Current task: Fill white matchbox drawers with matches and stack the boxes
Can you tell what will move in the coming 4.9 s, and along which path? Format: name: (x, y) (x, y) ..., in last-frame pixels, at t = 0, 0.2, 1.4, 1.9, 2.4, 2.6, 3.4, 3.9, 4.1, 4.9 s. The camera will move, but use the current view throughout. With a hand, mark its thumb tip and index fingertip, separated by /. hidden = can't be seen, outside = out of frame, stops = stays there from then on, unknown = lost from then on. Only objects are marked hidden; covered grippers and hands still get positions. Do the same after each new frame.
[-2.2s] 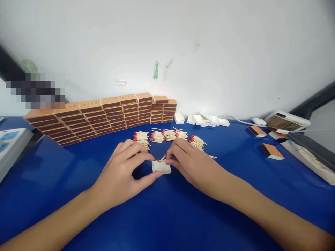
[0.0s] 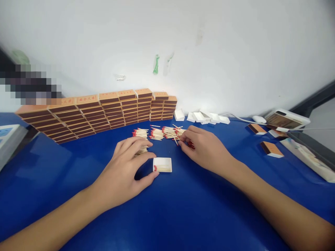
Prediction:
small bunch of red-tipped matches: (178, 142) (179, 142) (170, 147) (171, 147) (160, 160) (160, 163) hidden hidden hidden hidden
small bunch of red-tipped matches: hidden hidden hidden hidden hidden hidden (180, 142) (181, 149) stops
right hand: (182, 142)/(183, 145) (183, 142)/(181, 144) (171, 144)/(170, 148) (173, 145)/(174, 148) (164, 154)/(163, 156) (167, 157)/(165, 159) (184, 141)/(186, 144) (188, 145)/(188, 149) (187, 142)/(187, 144) (181, 145)/(182, 149)

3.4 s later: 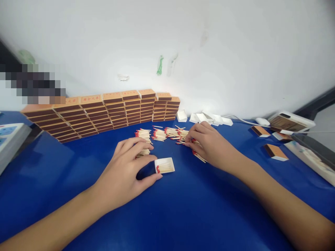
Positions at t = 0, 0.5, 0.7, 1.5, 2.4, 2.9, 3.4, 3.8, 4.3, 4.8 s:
small bunch of red-tipped matches: (182, 143) (184, 150) (184, 150) (182, 149) (182, 151) (182, 153) (165, 167) hidden hidden hidden
right hand: (187, 142)/(188, 145) (190, 147)/(190, 150) (190, 143)/(190, 146) (184, 146)/(184, 150) (184, 149)/(185, 152) (185, 149)/(186, 153) (168, 162)/(170, 168) (174, 152)/(175, 155) (185, 141)/(183, 144) (181, 146)/(179, 146)

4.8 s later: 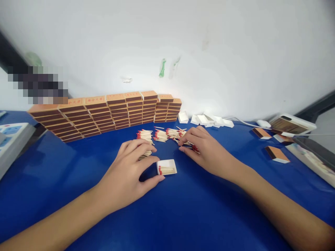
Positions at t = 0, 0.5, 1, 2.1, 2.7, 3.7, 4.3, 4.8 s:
small bunch of red-tipped matches: (184, 145) (184, 147) (183, 146) (183, 149) (182, 151) (167, 166) hidden hidden
right hand: (183, 146)/(181, 147) (190, 142)/(189, 146) (188, 144)/(189, 149) (185, 147)/(187, 150) (184, 148)/(186, 152) (179, 148)/(177, 151) (176, 143)/(176, 147) (174, 144)/(174, 148)

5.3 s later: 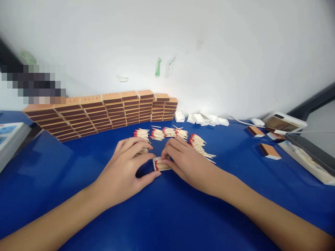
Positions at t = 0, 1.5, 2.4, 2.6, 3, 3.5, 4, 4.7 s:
small bunch of red-tipped matches: hidden (176, 147) (163, 164) (163, 164) hidden hidden hidden hidden
small bunch of red-tipped matches: hidden hidden hidden hidden (175, 140) (178, 142) (175, 144) (166, 155)
right hand: (164, 158)/(164, 163) (179, 145)/(180, 149) (171, 161)/(168, 159) (171, 163)/(168, 164) (176, 145)/(176, 148) (186, 141)/(187, 144) (180, 144)/(181, 148) (172, 154)/(172, 157)

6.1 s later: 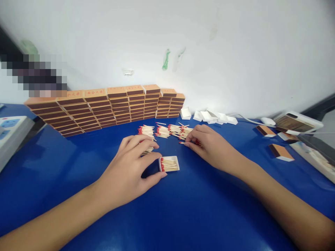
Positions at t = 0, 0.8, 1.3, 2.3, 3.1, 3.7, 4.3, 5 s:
small bunch of red-tipped matches: (184, 143) (182, 147) (179, 150) (181, 151) (178, 152) (170, 160) hidden hidden
right hand: (188, 142)/(188, 146) (186, 144)/(187, 150) (183, 146)/(185, 152) (187, 147)/(189, 152) (181, 149)/(183, 154) (176, 157)/(177, 159) (189, 140)/(190, 144) (187, 139)/(185, 141)

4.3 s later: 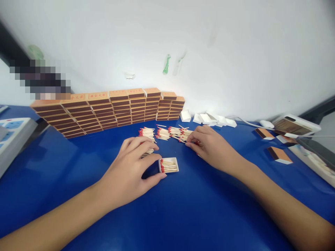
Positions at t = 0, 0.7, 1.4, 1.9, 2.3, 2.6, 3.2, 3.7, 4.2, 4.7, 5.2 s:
small bunch of red-tipped matches: (184, 142) (183, 142) (185, 144) (186, 147) (186, 145) (184, 144) (168, 164) hidden hidden hidden hidden
single red-tipped match: hidden hidden (178, 143) (174, 151) (174, 151) (174, 151) (174, 151) (174, 151) (183, 146) hidden hidden
right hand: (189, 142)/(190, 145) (187, 141)/(186, 143) (190, 141)/(192, 146) (191, 143)/(193, 149) (190, 144)/(193, 149) (187, 143)/(189, 146) (172, 162)/(172, 168) (181, 149)/(180, 149) (188, 144)/(190, 148) (189, 143)/(191, 148) (185, 146)/(187, 150)

